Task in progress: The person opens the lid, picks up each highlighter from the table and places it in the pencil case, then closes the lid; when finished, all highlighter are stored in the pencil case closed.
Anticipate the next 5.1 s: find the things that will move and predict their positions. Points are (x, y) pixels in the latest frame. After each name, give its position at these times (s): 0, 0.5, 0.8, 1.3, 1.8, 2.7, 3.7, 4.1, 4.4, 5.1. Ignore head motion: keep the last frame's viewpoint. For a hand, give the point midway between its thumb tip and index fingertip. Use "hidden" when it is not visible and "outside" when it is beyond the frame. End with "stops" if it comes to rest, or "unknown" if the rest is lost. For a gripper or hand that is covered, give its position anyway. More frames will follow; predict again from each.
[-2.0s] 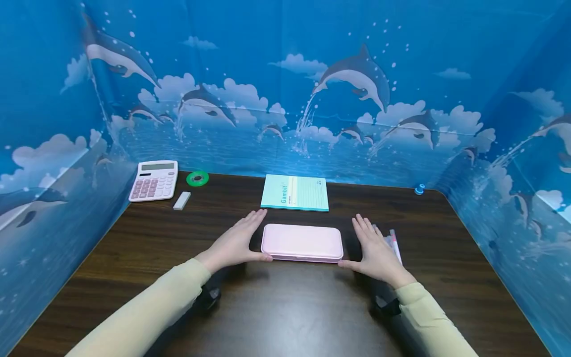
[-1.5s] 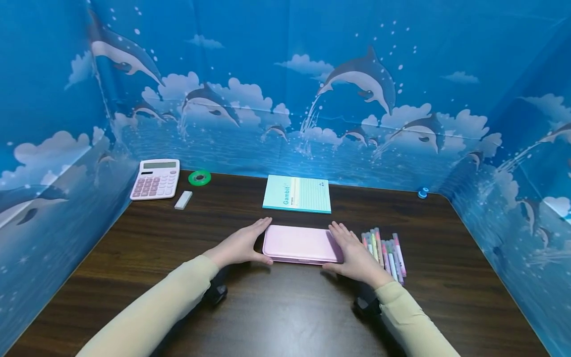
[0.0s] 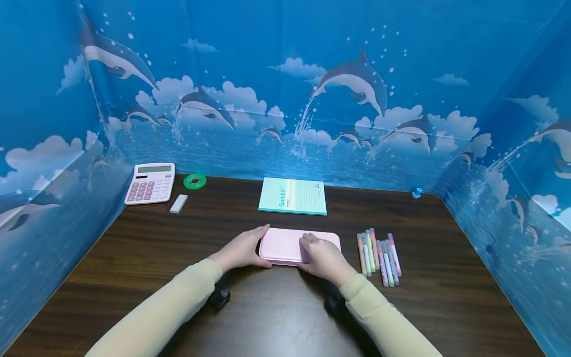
pink pencil case: (299, 247) (299, 247) (300, 247) (300, 246) (300, 246) (300, 245) (300, 245) (301, 244) (302, 241) (302, 236)
right hand: (294, 255) (296, 257) (296, 256) (293, 254) (294, 255) (296, 256) (301, 245) (310, 231) (323, 222) (335, 213)

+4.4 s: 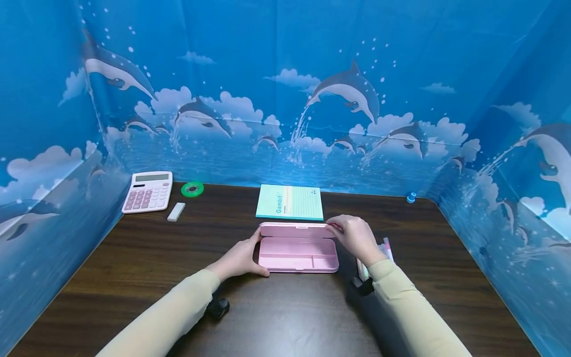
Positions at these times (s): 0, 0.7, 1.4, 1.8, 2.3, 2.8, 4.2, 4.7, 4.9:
pink highlighter: (390, 252) (390, 252) (390, 252) (390, 252) (390, 252) (390, 252) (401, 258) (397, 249) (386, 244)
right hand: (320, 226) (331, 218) (329, 213) (340, 219) (374, 237) (387, 255) (393, 261) (392, 254) (381, 248)

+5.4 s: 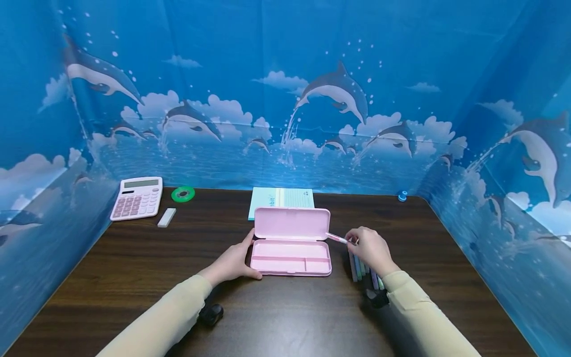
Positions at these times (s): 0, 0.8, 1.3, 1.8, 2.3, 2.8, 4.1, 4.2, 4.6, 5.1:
pink highlighter: (344, 241) (306, 245) (297, 248) stops
lavender highlighter: (382, 266) (382, 266) (382, 266) (382, 266) (382, 266) (382, 266) (388, 262) (388, 262) (386, 255) (371, 247)
right hand: (341, 243) (303, 245) (290, 249) (295, 247) (324, 242) (359, 249) (383, 262) (383, 262) (380, 256) (365, 249)

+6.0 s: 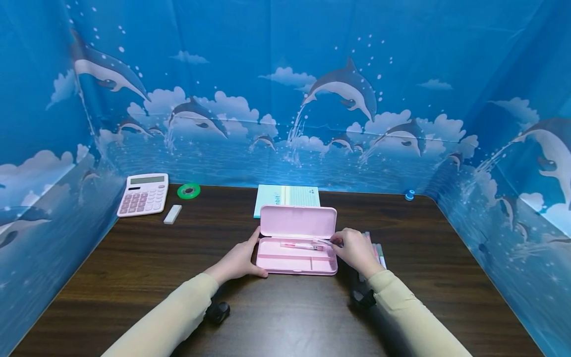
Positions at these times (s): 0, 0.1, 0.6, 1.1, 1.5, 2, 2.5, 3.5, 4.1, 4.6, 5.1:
lavender highlighter: (332, 245) (325, 245) (309, 247) (306, 252) stops
green highlighter: (382, 260) (382, 260) (382, 260) (382, 260) (382, 260) (382, 260) (382, 260) (387, 267) (392, 267) (397, 266) (383, 252)
right hand: (324, 245) (318, 245) (300, 248) (298, 247) (305, 244) (329, 244) (366, 253) (381, 262) (386, 264) (389, 264) (375, 254)

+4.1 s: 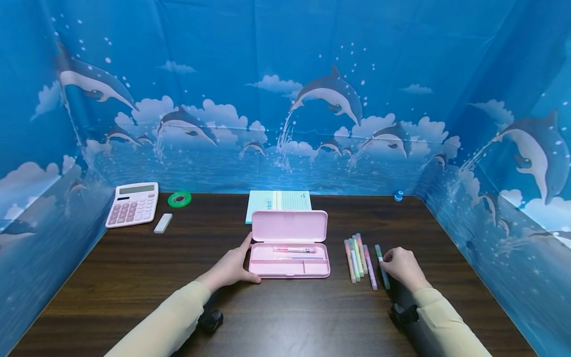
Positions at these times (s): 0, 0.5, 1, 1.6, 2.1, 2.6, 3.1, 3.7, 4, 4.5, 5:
green highlighter: (382, 267) (386, 265) (373, 253) (341, 247) (314, 249) (302, 251) stops
right hand: (377, 264) (380, 264) (366, 255) (336, 248) (308, 250) (293, 252) (293, 249) (324, 247) (352, 253) (366, 263) (366, 263)

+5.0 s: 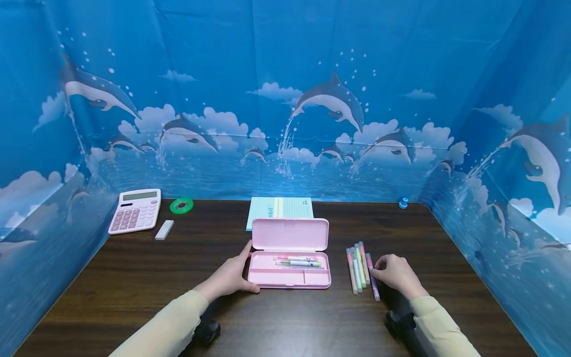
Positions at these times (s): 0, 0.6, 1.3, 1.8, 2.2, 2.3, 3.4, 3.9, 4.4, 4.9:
magenta-capped purple highlighter: (372, 277) (377, 275) (379, 270) (363, 257) (344, 256) (338, 255) (299, 262) stops
right hand: (369, 273) (371, 272) (374, 270) (358, 259) (337, 257) (332, 257) (291, 262) (298, 258) (322, 255) (353, 258)

